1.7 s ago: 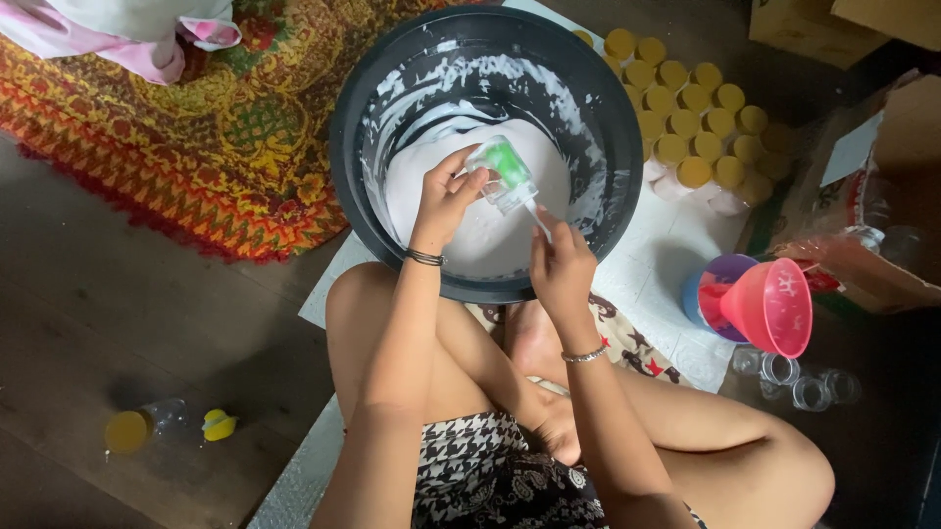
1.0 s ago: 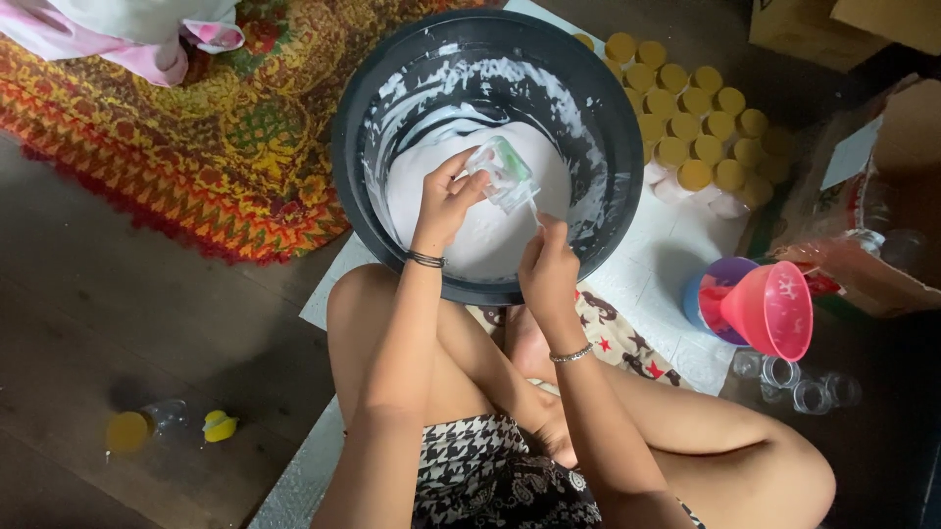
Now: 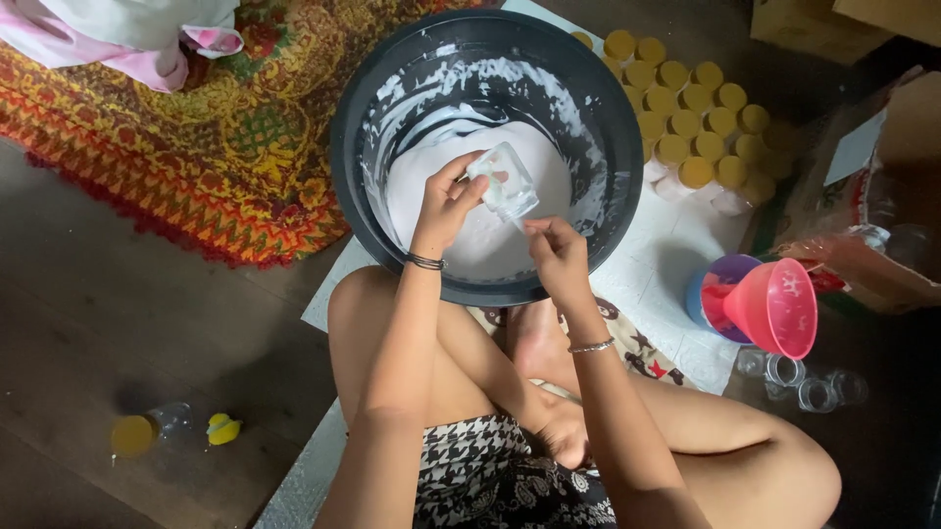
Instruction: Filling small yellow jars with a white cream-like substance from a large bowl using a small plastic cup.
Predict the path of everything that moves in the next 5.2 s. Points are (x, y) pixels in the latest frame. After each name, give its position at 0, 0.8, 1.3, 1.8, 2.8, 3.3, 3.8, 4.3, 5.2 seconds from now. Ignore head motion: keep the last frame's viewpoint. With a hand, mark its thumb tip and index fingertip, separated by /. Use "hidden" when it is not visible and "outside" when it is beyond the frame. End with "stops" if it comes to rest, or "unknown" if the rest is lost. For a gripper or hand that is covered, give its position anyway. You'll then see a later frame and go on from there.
clear plastic jar: (503, 181) (502, 180) (503, 178) (501, 177) (485, 169) stops
small green spatula with white handle: (516, 217) (532, 205) (522, 209) (531, 203) (514, 217) (514, 211) (513, 206) (509, 210) (509, 202)
left hand: (485, 179)/(484, 157) (483, 179)/(483, 159) (486, 178)/(484, 155) (486, 174)/(487, 152) (466, 161)/(468, 138) (466, 163)/(470, 139) (474, 169)/(467, 140) (477, 170)/(471, 139) (466, 169)/(473, 146)
right hand: (533, 232)/(523, 229) (549, 223)/(549, 216) (543, 228)/(525, 232) (544, 227)/(542, 216) (533, 240)/(514, 249) (534, 236)/(534, 230) (534, 237)/(526, 238) (526, 230)/(521, 232) (524, 217)/(522, 218)

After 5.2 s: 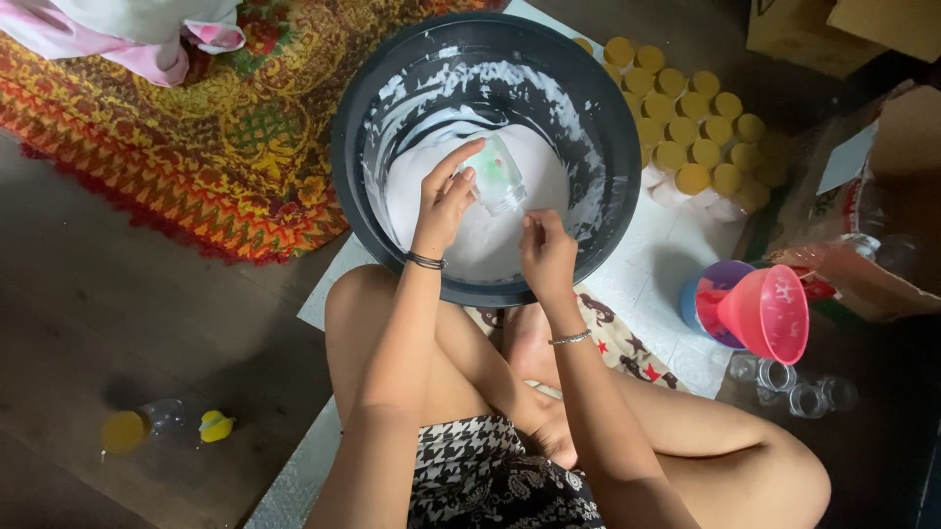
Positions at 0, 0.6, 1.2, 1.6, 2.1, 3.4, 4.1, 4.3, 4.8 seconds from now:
right hand: (529, 218)/(527, 220) (539, 217)/(525, 218) (528, 223)/(520, 223) (539, 223)/(514, 227) (540, 218)/(532, 211) (539, 223)/(531, 221) (543, 237)/(528, 239) (546, 231)/(537, 227) (553, 230)/(542, 226)

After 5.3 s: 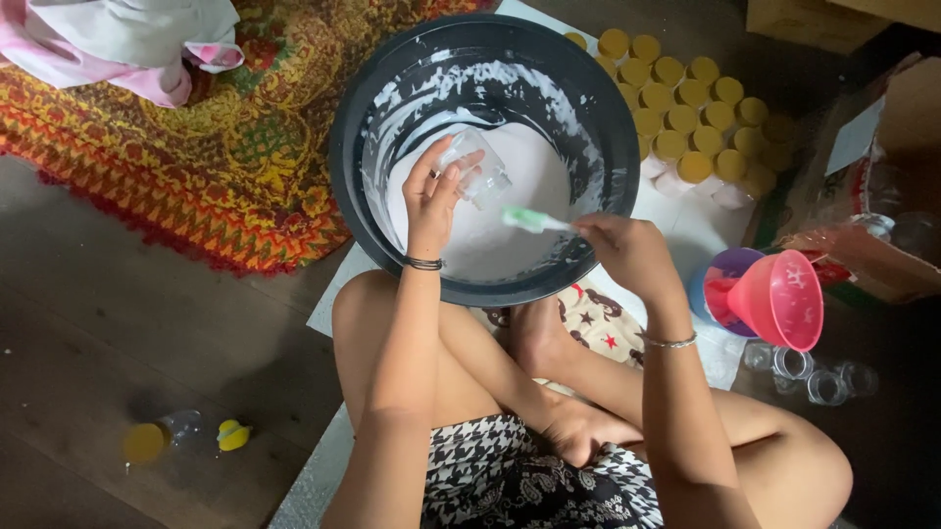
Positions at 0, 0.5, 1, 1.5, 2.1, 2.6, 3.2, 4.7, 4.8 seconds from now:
small green spatula with white handle: (556, 225) (542, 214) (540, 221) (552, 205) (554, 206) (554, 213) (509, 206) (499, 221) (497, 218)
left hand: (454, 170)/(449, 140) (454, 172)/(444, 142) (456, 164)/(439, 133) (442, 163)/(426, 132) (440, 163)/(427, 136) (429, 155)/(441, 134) (467, 171)/(458, 140) (476, 181)/(465, 146) (477, 181)/(466, 146)
right hand: (587, 231)/(580, 226) (570, 226)/(562, 219) (566, 235)/(561, 229) (572, 237)/(572, 228) (577, 239)/(576, 230) (593, 238)/(581, 240) (531, 233)/(528, 225) (522, 240)/(507, 231) (525, 238)/(509, 230)

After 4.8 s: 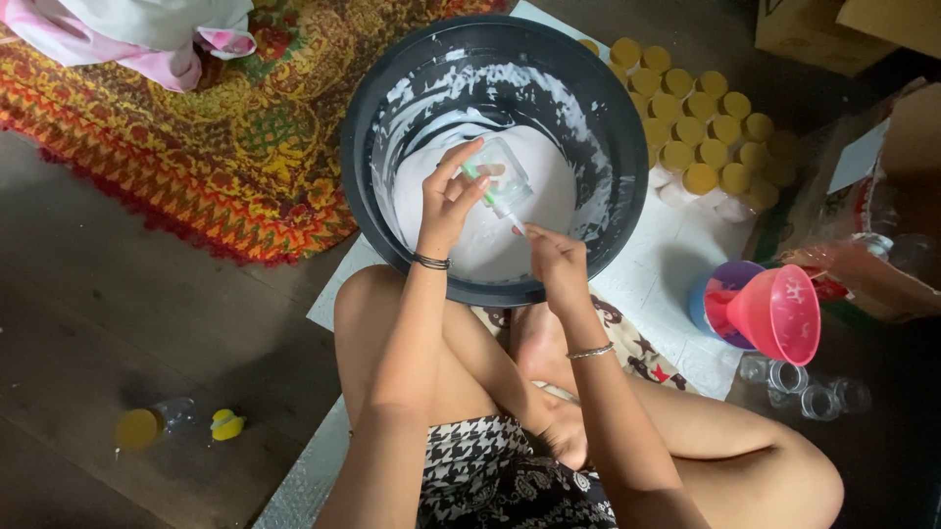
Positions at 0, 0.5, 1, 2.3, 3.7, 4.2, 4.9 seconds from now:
small green spatula with white handle: (509, 216) (529, 196) (501, 221) (524, 210) (518, 218) (524, 211) (519, 208)
right hand: (537, 237)/(520, 229) (548, 223)/(539, 211) (521, 238)/(508, 235) (541, 229)/(526, 231) (532, 233)/(525, 228) (534, 235)/(522, 228) (537, 236)/(531, 240)

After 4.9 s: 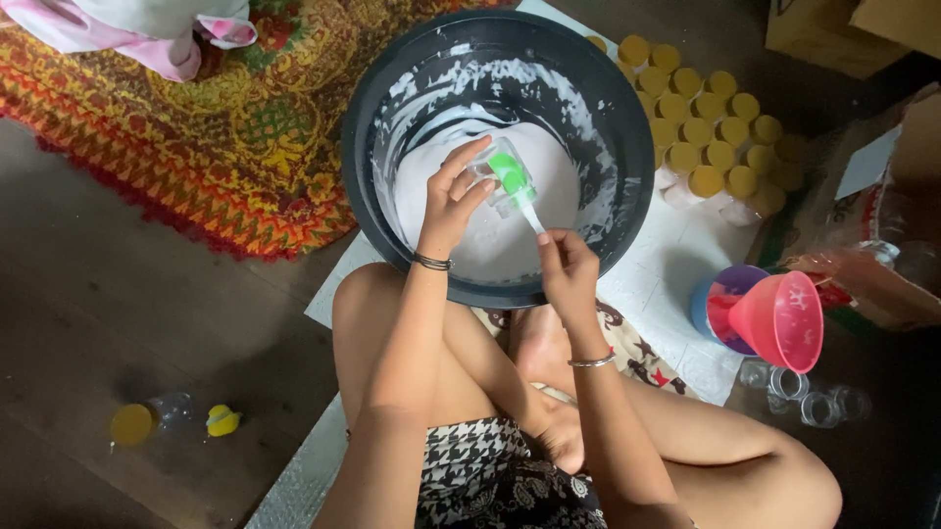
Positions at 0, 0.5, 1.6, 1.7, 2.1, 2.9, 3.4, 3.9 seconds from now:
small green spatula with white handle: (526, 207) (530, 203) (537, 204) (537, 205) (518, 225) (531, 215) (537, 224) (562, 233)
right hand: (545, 236)/(538, 240) (541, 233)/(539, 223) (550, 230)/(543, 212) (551, 229)/(543, 213) (535, 247)/(528, 235) (552, 236)/(542, 226) (561, 233)/(551, 228) (598, 243)/(590, 236)

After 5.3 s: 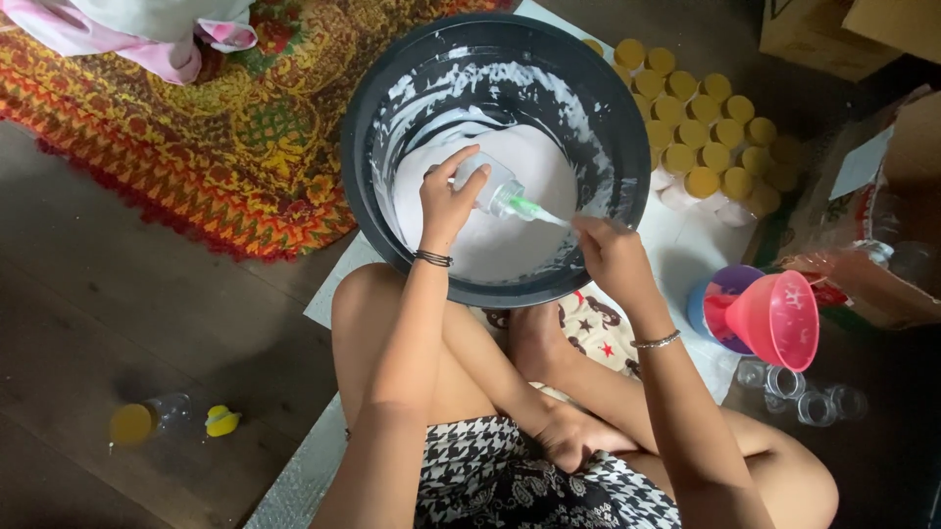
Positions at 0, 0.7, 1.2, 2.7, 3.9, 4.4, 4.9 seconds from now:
clear plastic jar: (487, 182) (480, 169) (479, 167) (535, 216) (871, 240) (940, 241) (908, 255)
small green spatula with white handle: (547, 216) (627, 179) (588, 203) (724, 320) (724, 325) hidden hidden
left hand: (486, 168)/(474, 149) (470, 157)/(458, 138) (466, 155)/(453, 138) (510, 229)/(534, 207) (877, 244)/(820, 215) (927, 270)/(900, 237) (917, 282)/(879, 213)
right hand: (584, 229)/(572, 224) (635, 229)/(638, 209) (614, 232)/(610, 228) (713, 338)/(709, 326) (719, 336)/(714, 340) (701, 355)/(696, 348) (718, 351)/(714, 353)

